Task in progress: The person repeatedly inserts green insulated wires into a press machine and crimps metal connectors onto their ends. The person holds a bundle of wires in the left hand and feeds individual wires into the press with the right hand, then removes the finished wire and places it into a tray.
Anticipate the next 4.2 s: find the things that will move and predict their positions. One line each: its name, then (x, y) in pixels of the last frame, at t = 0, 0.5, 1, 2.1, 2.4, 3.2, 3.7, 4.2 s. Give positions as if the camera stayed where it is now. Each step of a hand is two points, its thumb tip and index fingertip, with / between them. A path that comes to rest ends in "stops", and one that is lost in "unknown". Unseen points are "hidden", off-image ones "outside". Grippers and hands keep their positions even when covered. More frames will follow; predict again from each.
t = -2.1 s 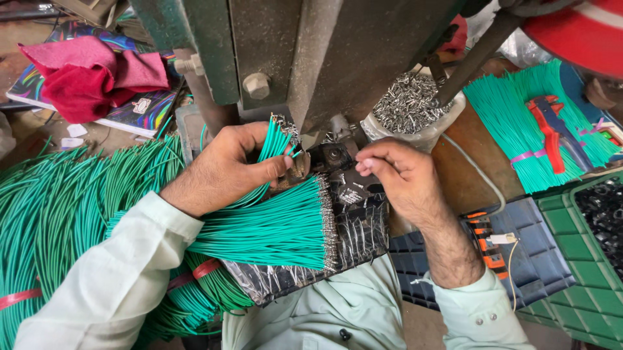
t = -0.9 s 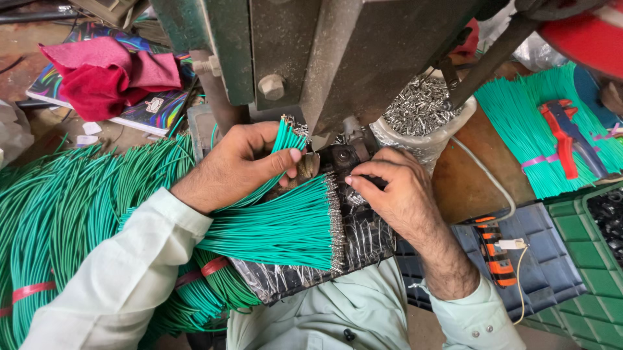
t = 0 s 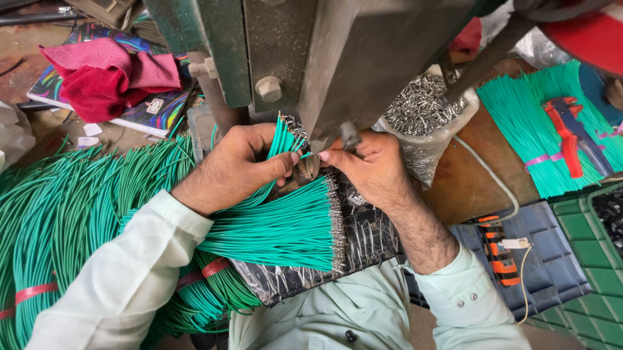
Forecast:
single green wire: hidden hidden hidden hidden (306, 155) (316, 171) hidden hidden
left hand: (295, 161)/(299, 162) (296, 157)/(301, 161) (295, 159)/(299, 161) (297, 162)/(300, 163) (294, 162)/(299, 161) (300, 174)/(298, 163) (297, 164)/(300, 164) (293, 163)/(295, 165)
right hand: (324, 155)/(328, 155) (372, 189)/(365, 178) (337, 153)/(335, 143) (360, 188)/(358, 183) (352, 156)/(344, 150) (344, 175)/(336, 166) (355, 161)/(352, 154) (327, 155)/(324, 151)

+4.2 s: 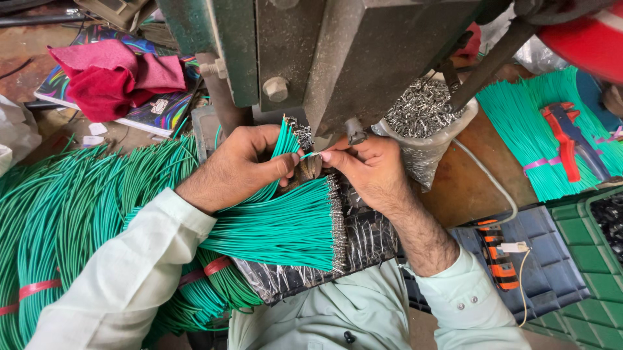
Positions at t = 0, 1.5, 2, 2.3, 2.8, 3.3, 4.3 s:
right hand: (329, 157)/(326, 153) (327, 155)/(326, 152) (355, 185)/(351, 176) (364, 175)/(360, 165) (334, 151)/(329, 149) (326, 155)/(322, 149) (328, 156)/(325, 152)

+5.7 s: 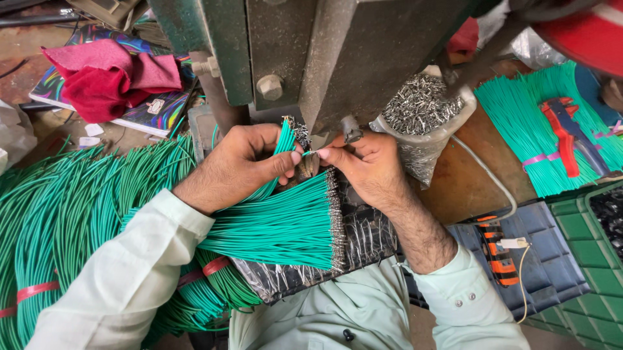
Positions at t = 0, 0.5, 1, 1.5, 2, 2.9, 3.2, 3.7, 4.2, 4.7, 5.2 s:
small bundle of green wires: (285, 143) (287, 149) (287, 145) (284, 144) (286, 145) (286, 142) (283, 141) (284, 144) (287, 141) (286, 142) (302, 181)
single green wire: hidden hidden hidden hidden hidden (308, 154) (310, 173) hidden hidden hidden hidden
left hand: (296, 159)/(297, 164) (301, 175)/(300, 161) (299, 165)/(300, 166) (297, 161)/(297, 165) (298, 167)/(299, 167) (297, 158)/(296, 164) (295, 157)/(300, 155) (297, 164)/(299, 165) (297, 160)/(296, 164) (298, 161)/(298, 164) (304, 198)/(295, 180)
right hand: (325, 154)/(322, 150) (363, 177)/(360, 168) (353, 153)/(346, 149) (324, 154)/(330, 155) (374, 190)/(376, 178) (324, 153)/(326, 152) (337, 172)/(331, 165) (356, 164)/(350, 160) (324, 154)/(323, 153) (329, 165)/(324, 156) (428, 116)/(429, 110)

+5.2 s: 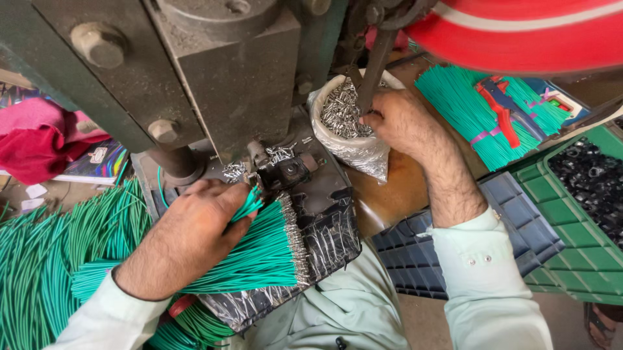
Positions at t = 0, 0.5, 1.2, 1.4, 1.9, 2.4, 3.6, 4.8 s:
small bundle of green wires: (247, 205) (229, 192) (219, 170) stops
pinch of small metal connectors: (364, 122) (337, 191) (306, 210) stops
left hand: (252, 221)/(239, 206) (240, 210)/(254, 201) (237, 188)/(239, 188) (238, 193)/(243, 186) (237, 186)/(240, 188) (237, 189)/(245, 187) (237, 183)/(241, 186) (236, 183)/(240, 183)
right hand: (366, 118)/(367, 112) (335, 181)/(328, 179) (304, 167)/(302, 161) (276, 172)/(270, 167) (271, 173)/(272, 172) (316, 188)/(306, 186) (269, 173)/(266, 169) (269, 173)/(268, 171)

